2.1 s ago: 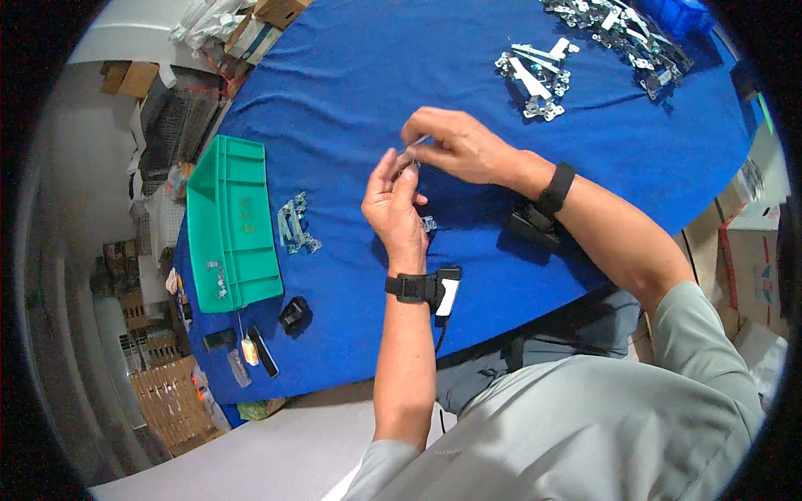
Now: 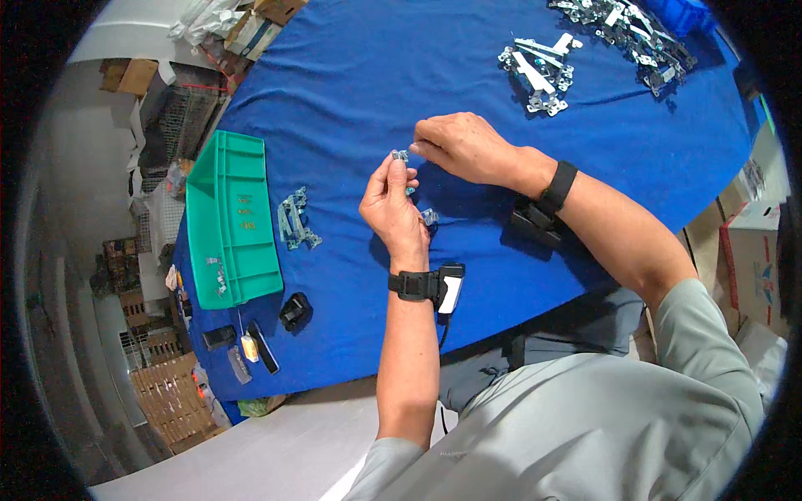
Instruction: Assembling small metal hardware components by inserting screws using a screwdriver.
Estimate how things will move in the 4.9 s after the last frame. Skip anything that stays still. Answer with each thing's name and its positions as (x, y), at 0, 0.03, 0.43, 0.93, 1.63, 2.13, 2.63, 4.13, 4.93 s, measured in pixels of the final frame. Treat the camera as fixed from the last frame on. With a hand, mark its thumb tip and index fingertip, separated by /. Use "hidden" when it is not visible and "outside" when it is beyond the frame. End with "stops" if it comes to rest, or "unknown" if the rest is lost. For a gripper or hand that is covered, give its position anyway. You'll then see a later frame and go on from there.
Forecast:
long silver metal hinge bracket: (412, 189) (411, 188) (412, 184) (411, 182) (417, 176) (422, 174) (419, 175) (412, 177) (410, 178)
small thin screwdriver: (422, 143) (421, 142) (422, 140) (420, 137) (434, 131) (436, 130) (434, 129) (426, 134) (428, 128)
left hand: (395, 160)/(393, 153) (395, 160)/(393, 152) (397, 155)/(395, 145) (391, 154)/(392, 145) (400, 146)/(402, 139) (401, 147)/(404, 139) (400, 145)/(404, 138) (395, 149)/(398, 143) (390, 151)/(394, 145)

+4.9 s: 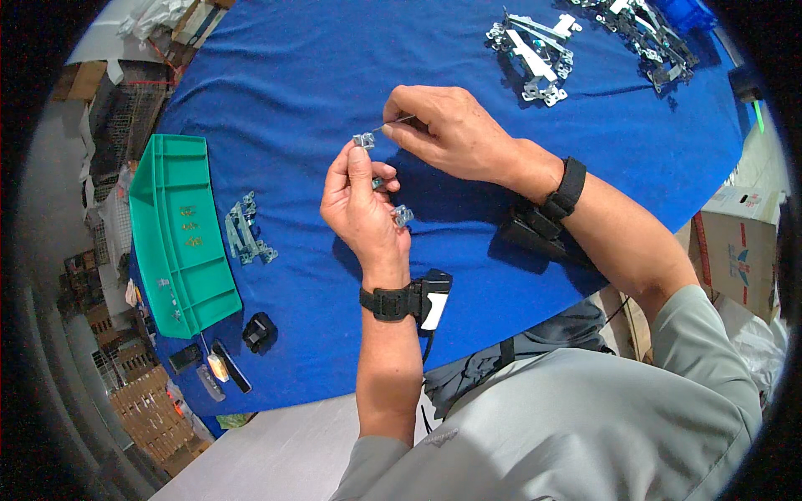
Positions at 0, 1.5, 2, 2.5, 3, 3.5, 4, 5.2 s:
long silver metal hinge bracket: (380, 182) (393, 180) (394, 178) (390, 182) (394, 177) stops
left hand: (354, 151)/(359, 141) (372, 145)/(372, 135) (376, 142)/(378, 132) stops
right hand: (390, 130)/(400, 120) (390, 134)/(416, 129) (394, 135)/(415, 127) (397, 136)/(405, 125) (394, 129)/(415, 124) (393, 110)/(417, 139) (396, 132)/(416, 123) (396, 126)/(427, 145)

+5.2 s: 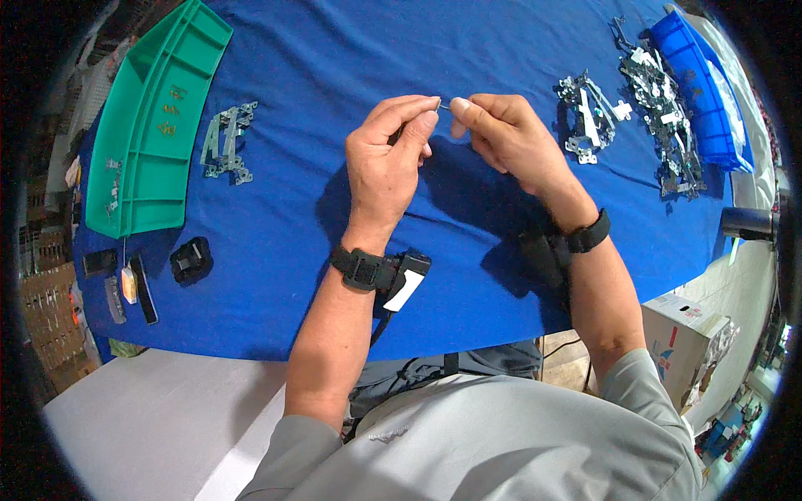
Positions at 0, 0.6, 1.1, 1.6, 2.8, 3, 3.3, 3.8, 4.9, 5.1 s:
left hand: (434, 114)/(437, 102) (429, 111)/(432, 101) (428, 112)/(432, 102) (430, 113)/(433, 102) (428, 115)/(433, 105) (423, 116)/(426, 103) stops
right hand: (453, 109)/(466, 141) (447, 113)/(469, 122) (448, 109)/(472, 124) (446, 112)/(469, 121) (448, 109)/(474, 127) (447, 107)/(467, 131) (442, 112)/(455, 112) (447, 97)/(453, 107) stops

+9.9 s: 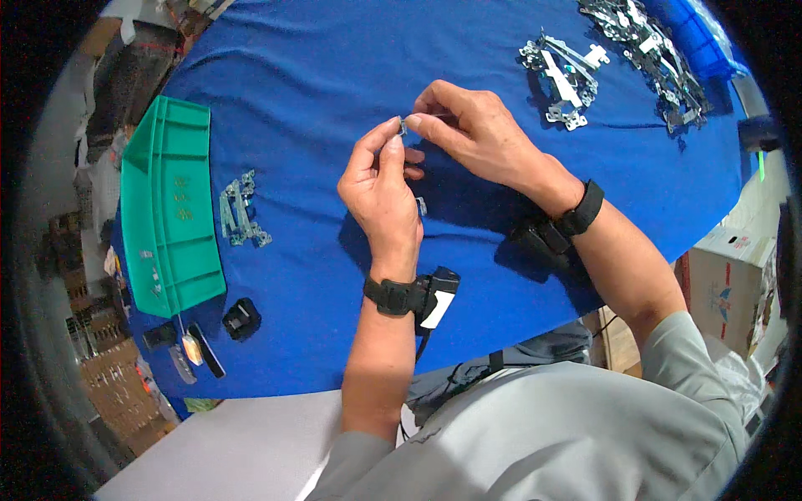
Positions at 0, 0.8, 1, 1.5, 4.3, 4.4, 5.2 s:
long silver metal hinge bracket: (410, 168) (399, 175) (400, 174) (402, 171) (371, 192) (371, 192) (264, 181)
small thin screwdriver: (437, 118) (434, 121) (433, 121) (436, 116) (420, 98) (452, 94) (448, 103)
right hand: (415, 121)/(427, 118) (411, 125)/(424, 121) (410, 126)/(426, 123) (413, 121)/(422, 115) (399, 105)/(408, 104) (435, 99)/(441, 99) (431, 105)/(440, 107)

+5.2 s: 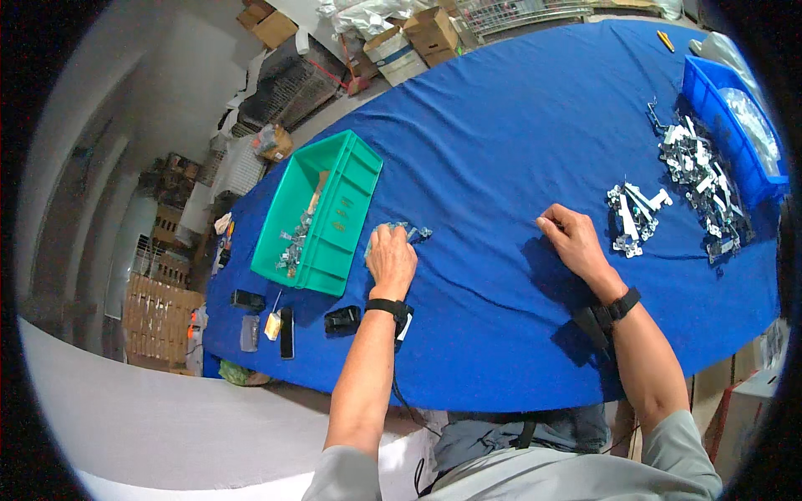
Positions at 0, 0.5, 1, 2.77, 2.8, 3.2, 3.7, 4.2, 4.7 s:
small thin screwdriver: (551, 222) (553, 223) (551, 224) hidden hidden hidden hidden (539, 226) (533, 229)
bunch of grey metal hinge brackets: (392, 239) (391, 237) (290, 209) (296, 235) stops
long silver metal hinge bracket: hidden hidden hidden (608, 219) (608, 219) (598, 204) (496, 248) (497, 265) (500, 263)
left hand: (404, 243)/(400, 233) (389, 250)/(371, 221) (288, 209)/(260, 185) (501, 244)/(505, 235) (501, 244)/(505, 236) (499, 237)/(502, 227) stops
right hand: (540, 221)/(545, 223) (541, 221)/(546, 225) (541, 221)/(545, 227) (624, 234)/(626, 234) (622, 233)/(624, 233) (590, 218)/(598, 219) (517, 262)/(519, 258) (532, 225)/(533, 228) (526, 232)/(532, 230)

